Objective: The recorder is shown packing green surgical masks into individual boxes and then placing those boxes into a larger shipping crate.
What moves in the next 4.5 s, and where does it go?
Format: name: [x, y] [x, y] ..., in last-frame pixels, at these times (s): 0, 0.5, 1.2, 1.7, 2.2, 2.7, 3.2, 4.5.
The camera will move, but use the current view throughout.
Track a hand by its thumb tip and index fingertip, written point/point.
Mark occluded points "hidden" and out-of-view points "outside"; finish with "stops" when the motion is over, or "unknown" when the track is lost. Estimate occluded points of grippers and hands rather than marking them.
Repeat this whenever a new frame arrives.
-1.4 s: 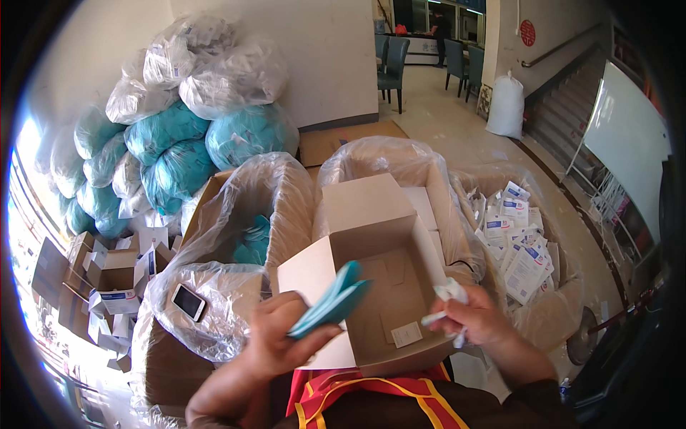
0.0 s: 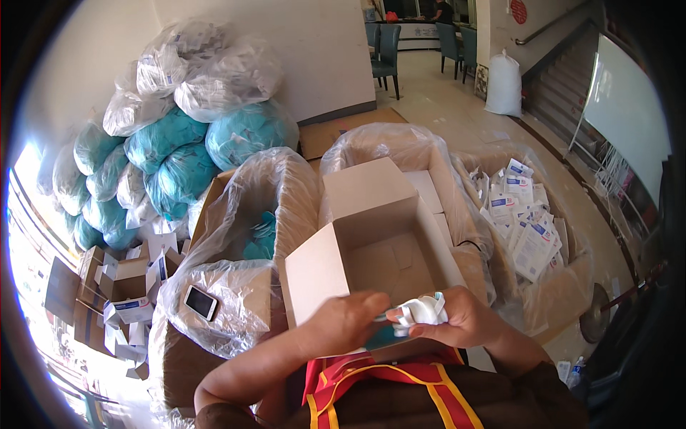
stack of green masks: [384, 336] [383, 374] [311, 344] [294, 286] hidden hidden hidden hidden
bunch of white elastic straps: [421, 312] [428, 376] [472, 309] [462, 307] [427, 300] [389, 286] [382, 298] [164, 351]
left hand: [382, 325]/[382, 309] [359, 394]/[361, 381] [307, 345]/[289, 337] [277, 277]/[283, 269] [314, 261]/[316, 261] [401, 308]/[384, 273] [375, 307]/[380, 273] [148, 347]/[147, 336]
right hand: [411, 335]/[404, 323] [435, 385]/[442, 370] [464, 327]/[466, 324] [457, 311]/[458, 313] [418, 305]/[413, 314] [395, 296]/[375, 294] [367, 335]/[369, 317] [381, 350]/[372, 337]

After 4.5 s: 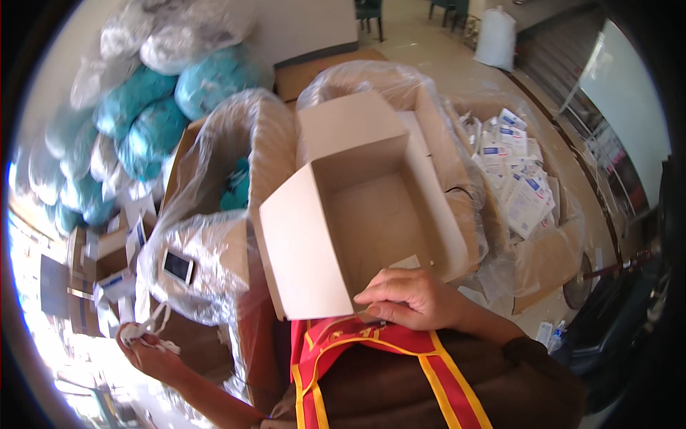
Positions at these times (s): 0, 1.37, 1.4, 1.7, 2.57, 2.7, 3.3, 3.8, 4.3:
open white cardboard box: [364, 214] [101, 188] [93, 199] [161, 168] [161, 168] [161, 168] hidden hidden hidden
left hand: [128, 333]/[125, 321] [108, 232]/[92, 225] [90, 230]/[70, 226] [197, 214]/[186, 201] [392, 187]/[386, 178] [399, 178]/[392, 175] [401, 199]/[385, 205] [389, 214]/[374, 213] [392, 214]/[377, 215]
right hand: [372, 315]/[361, 299] [408, 281]/[401, 269] [407, 283]/[399, 271] [392, 292]/[391, 283] [424, 176]/[427, 176] [420, 163]/[423, 163] [404, 213]/[405, 212] [417, 191]/[421, 191] [430, 216]/[424, 210]

